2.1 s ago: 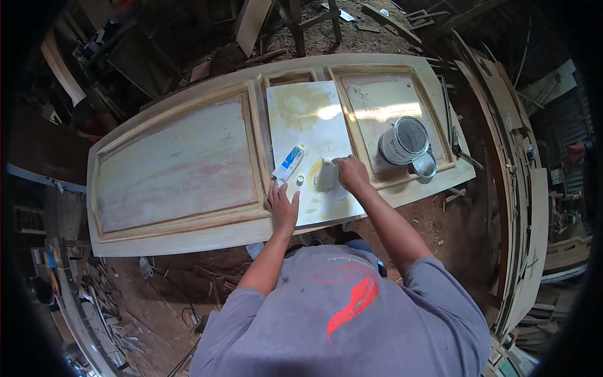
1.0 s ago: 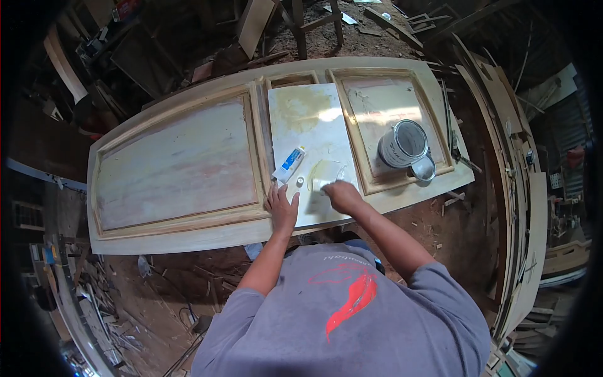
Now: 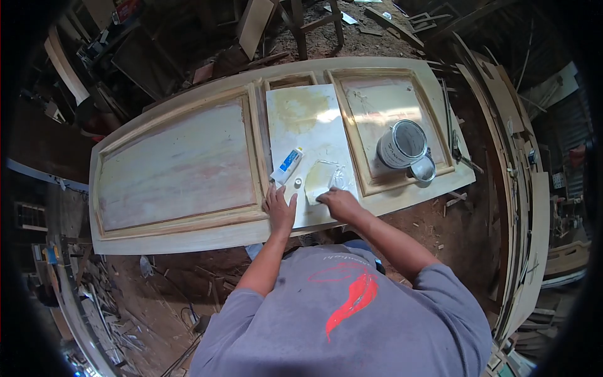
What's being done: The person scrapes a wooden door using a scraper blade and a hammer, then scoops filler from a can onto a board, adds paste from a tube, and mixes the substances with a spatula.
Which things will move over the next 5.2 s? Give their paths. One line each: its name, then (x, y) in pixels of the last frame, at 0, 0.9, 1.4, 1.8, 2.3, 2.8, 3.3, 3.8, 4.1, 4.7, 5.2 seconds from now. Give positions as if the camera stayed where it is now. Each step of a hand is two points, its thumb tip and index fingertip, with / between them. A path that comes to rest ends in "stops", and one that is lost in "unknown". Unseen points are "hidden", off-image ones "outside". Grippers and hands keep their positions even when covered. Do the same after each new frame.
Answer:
flat putty spatula: (317, 196) (327, 198) (325, 188) (324, 184) (322, 179) (321, 182) (326, 177) (330, 179) (328, 184) (319, 166) (317, 175)
left hand: (296, 196)/(283, 188) (295, 196)/(282, 187) (295, 196)/(283, 188) (296, 196)/(283, 188) (296, 196)/(282, 187) (296, 196)/(283, 189) (319, 221)/(289, 201) (319, 216)/(291, 195) stops
right hand: (330, 202)/(321, 198) (333, 204)/(327, 199) (341, 194)/(332, 190) (340, 190)/(332, 187) (336, 177)/(329, 173) (333, 184)/(328, 182) (340, 181)/(337, 178) (342, 178)/(334, 180) (339, 185)/(331, 186) (332, 164)/(324, 163) (329, 176)/(321, 175)

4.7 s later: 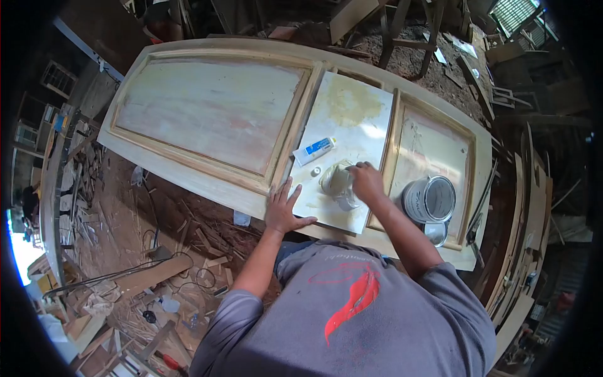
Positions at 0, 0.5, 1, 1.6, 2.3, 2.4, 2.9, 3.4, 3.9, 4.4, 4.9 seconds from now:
flat putty spatula: (342, 175) (336, 182) (335, 193) (338, 175) (327, 204) (340, 180) (345, 170) (347, 168) (353, 170) (341, 190) (336, 187)
right hand: (356, 180)/(349, 175) (346, 189)/(339, 185) (344, 199)/(337, 196) (349, 177)/(343, 171) (341, 205)/(333, 202) (350, 183)/(345, 180) (358, 171)/(351, 167) (359, 174)/(351, 169) (365, 173)/(359, 169) (348, 206)/(341, 193) (346, 196)/(338, 192)

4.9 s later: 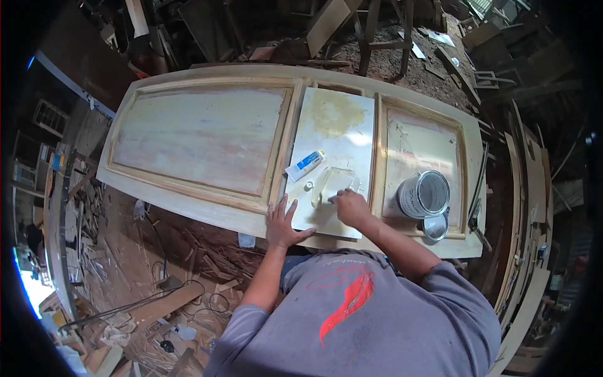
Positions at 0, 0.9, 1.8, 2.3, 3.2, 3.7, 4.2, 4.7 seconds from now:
flat putty spatula: (330, 197) (318, 207) (324, 200) (329, 206) (334, 201) (341, 190) (336, 184) (347, 180)
right hand: (340, 204)/(332, 201) (327, 212)/(322, 210) (336, 208)/(328, 204) (340, 214)/(332, 210) (347, 207)/(340, 203) (352, 194)/(346, 190) (347, 193)/(339, 187) (357, 182)/(352, 179)

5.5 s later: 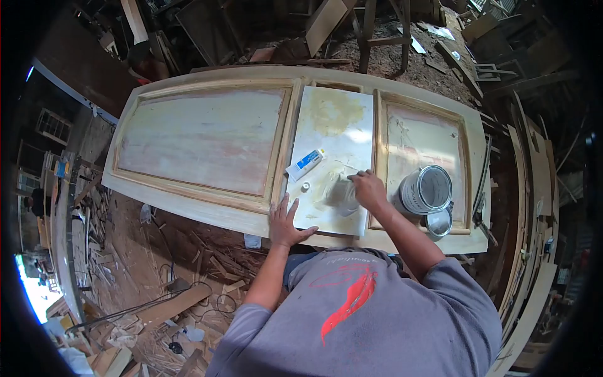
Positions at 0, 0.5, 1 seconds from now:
right hand: (357, 185)/(350, 180) (350, 194)/(346, 190) (347, 201)/(341, 197)

